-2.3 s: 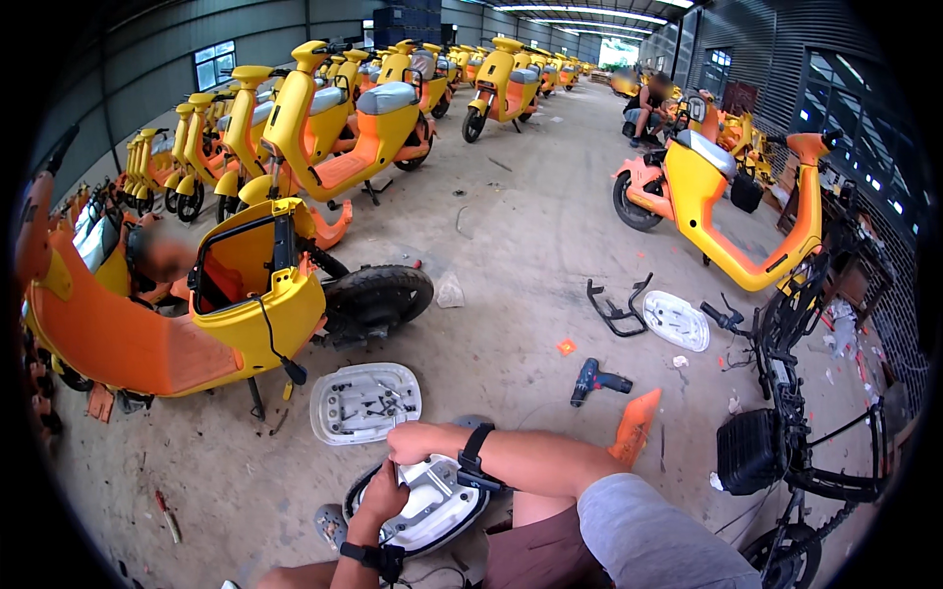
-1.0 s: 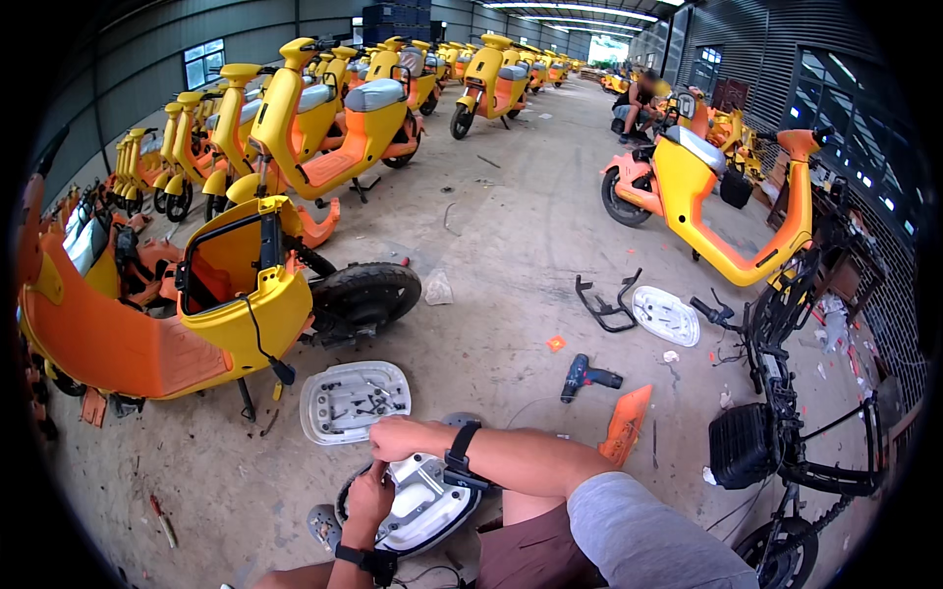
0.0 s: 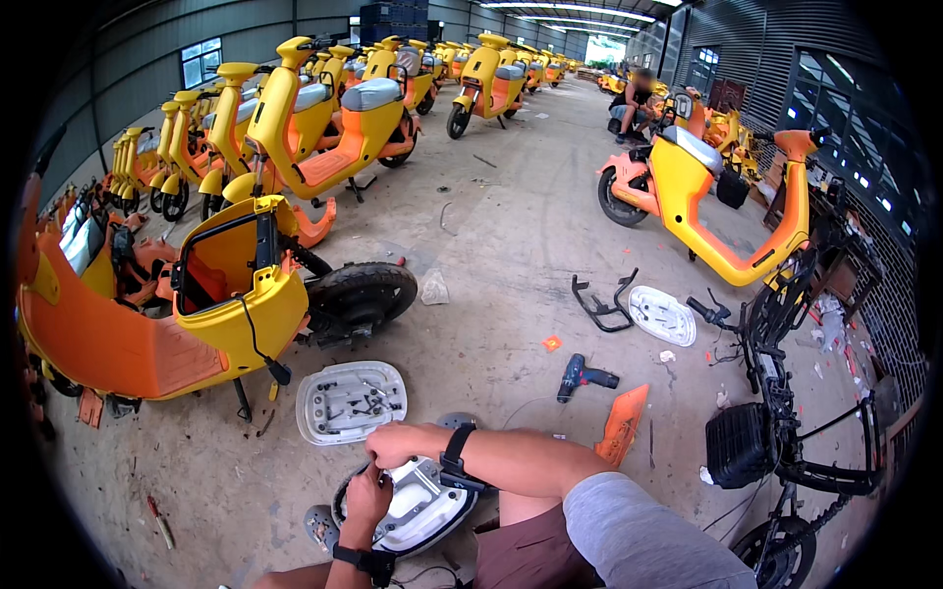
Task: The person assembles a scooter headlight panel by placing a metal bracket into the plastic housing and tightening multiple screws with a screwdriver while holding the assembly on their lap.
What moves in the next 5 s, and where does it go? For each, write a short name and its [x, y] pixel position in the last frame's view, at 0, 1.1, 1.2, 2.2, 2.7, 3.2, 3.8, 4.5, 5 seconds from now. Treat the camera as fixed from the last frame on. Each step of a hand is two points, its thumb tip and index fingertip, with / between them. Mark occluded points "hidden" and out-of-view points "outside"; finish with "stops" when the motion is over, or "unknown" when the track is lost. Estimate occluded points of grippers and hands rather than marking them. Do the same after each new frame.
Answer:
silver T-handle socket wrench: [374, 459] [377, 462] [378, 462] [369, 470] [363, 456] [367, 463] [364, 463] [374, 463] [396, 458]
left hand: [387, 477]/[382, 466] [382, 475]/[383, 463] [382, 475]/[383, 463] [368, 470]/[364, 456] [379, 474]/[331, 446] [399, 468]/[349, 453] [417, 472]/[387, 452] [400, 484]/[372, 452] [415, 500]/[428, 469]
right hand: [385, 463]/[379, 461] [393, 469]/[384, 459] [394, 469]/[385, 460] [389, 479]/[389, 474] [365, 465]/[384, 456] [366, 466]/[380, 454] [365, 468]/[374, 459] [368, 456]/[376, 455] [369, 449]/[379, 446]

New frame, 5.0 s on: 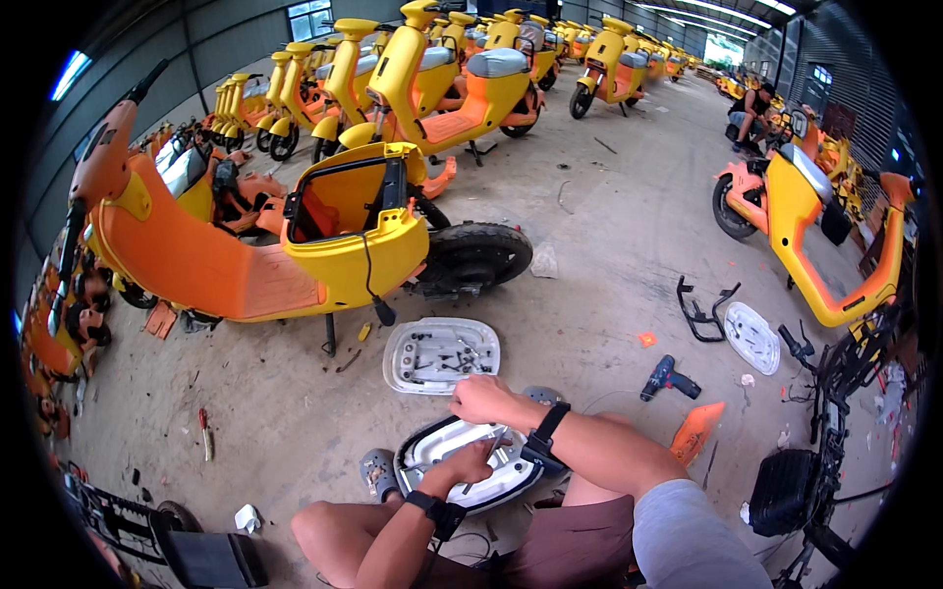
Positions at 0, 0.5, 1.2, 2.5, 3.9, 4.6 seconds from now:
silver T-handle socket wrench: [477, 420] [458, 440] [465, 435] [483, 457] [464, 484] [443, 470]
left hand: [483, 464]/[503, 437] [462, 451]/[453, 449] [385, 467]/[386, 461] [405, 477]/[400, 470] [463, 497]/[462, 480] [455, 488]/[450, 475]
right hand: [454, 405]/[464, 404] [474, 444]/[462, 438] [481, 439]/[479, 431] [470, 456]/[466, 436] [474, 467]/[482, 460] [458, 463]/[453, 461]

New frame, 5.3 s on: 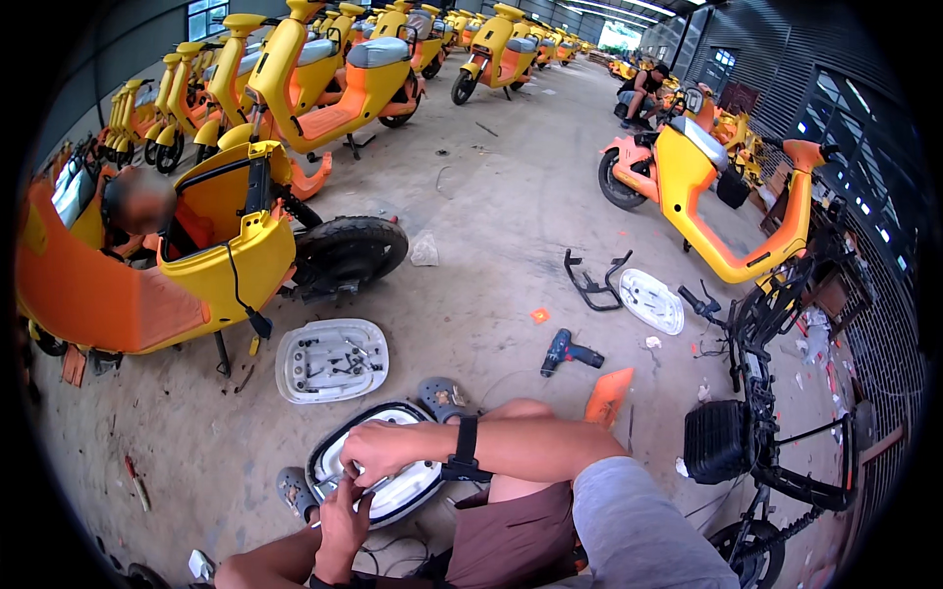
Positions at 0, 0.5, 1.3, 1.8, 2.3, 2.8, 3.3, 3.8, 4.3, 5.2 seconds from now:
silver T-handle socket wrench: [355, 471] [347, 482] [380, 489] [376, 479] [364, 480] [384, 483] [375, 477] [366, 482] [369, 481] [379, 484]
right hand: [368, 484]/[369, 474] [399, 489]/[400, 480] [397, 486]/[393, 480] [379, 472]/[380, 462] [386, 486]/[386, 478] [404, 485]/[405, 478] [387, 465]/[380, 458] [373, 472]/[365, 465] [393, 479]/[394, 468] [399, 476]/[394, 468]

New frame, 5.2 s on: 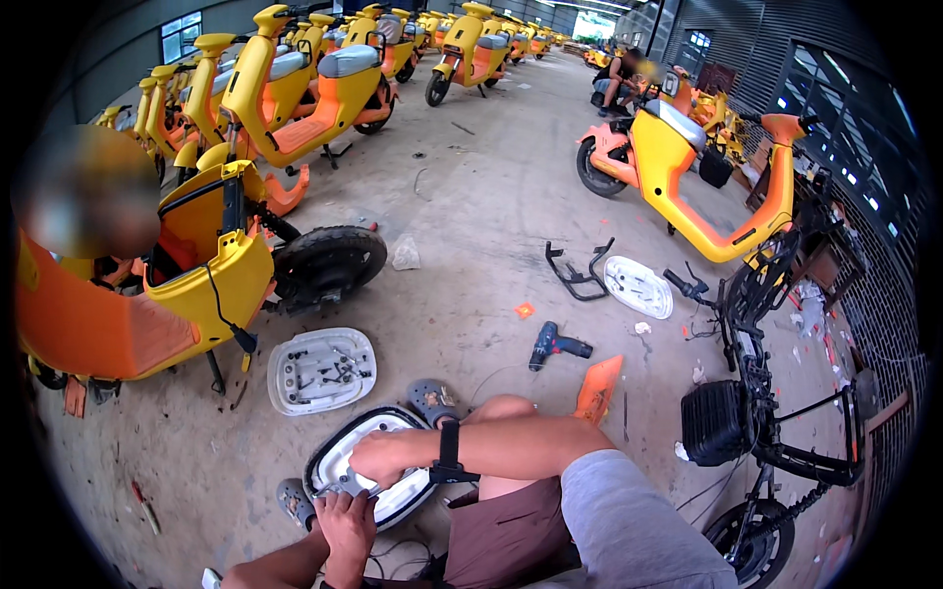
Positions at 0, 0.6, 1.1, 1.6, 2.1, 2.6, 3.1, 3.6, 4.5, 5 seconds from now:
silver T-handle socket wrench: [371, 490] [363, 489] [379, 488] [379, 495] [377, 488] [369, 489] [382, 473] [383, 480] stops
left hand: [372, 502]/[365, 493] [369, 499]/[354, 480] [379, 504]/[373, 494] [372, 502]/[362, 494] [381, 506]/[372, 492] [375, 500]/[367, 487] [387, 502]/[370, 483] [410, 508]/[377, 487] [372, 494]/[355, 477] [400, 504]/[371, 482]
right hand: [390, 481]/[385, 474] [359, 470]/[341, 461] [391, 473]/[383, 466] [401, 492]/[404, 492] [373, 471]/[367, 466] [397, 489]/[396, 486] [380, 480]/[361, 477] [383, 481]/[370, 488] [398, 481]/[387, 470] [364, 477]/[388, 479]

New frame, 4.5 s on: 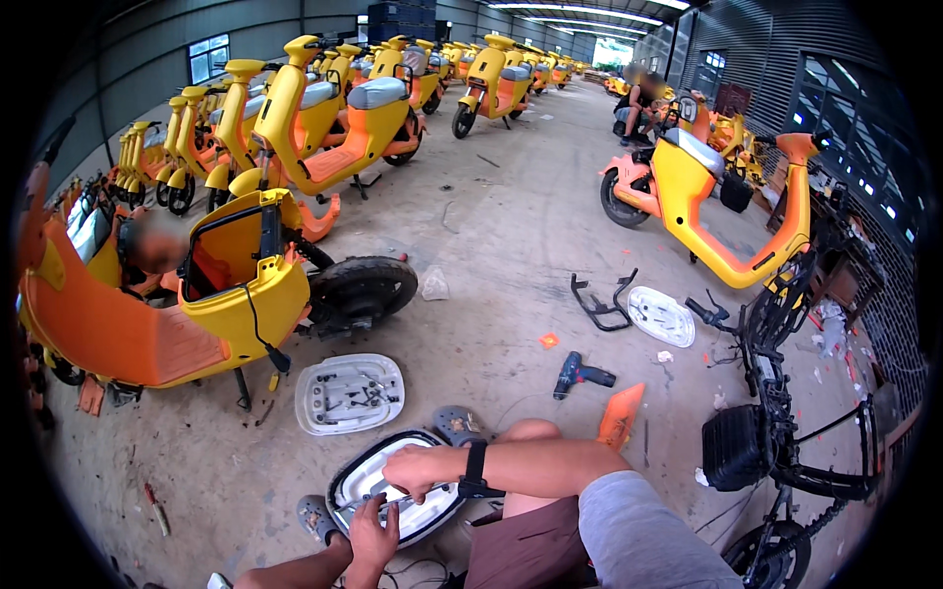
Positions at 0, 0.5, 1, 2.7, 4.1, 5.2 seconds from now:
silver T-handle socket wrench: [393, 499] [400, 497] [406, 501] [399, 521] [396, 513] [388, 484]
left hand: [395, 511]/[380, 494] [422, 521]/[395, 500] [388, 512]/[362, 487] [409, 539]/[397, 522] [408, 527]/[400, 512] [364, 493]/[360, 479]
right hand: [422, 499]/[411, 489] [389, 494]/[412, 497] [408, 500]/[415, 488] [413, 506]/[406, 506] [417, 519]/[414, 509] [411, 494]/[416, 490]

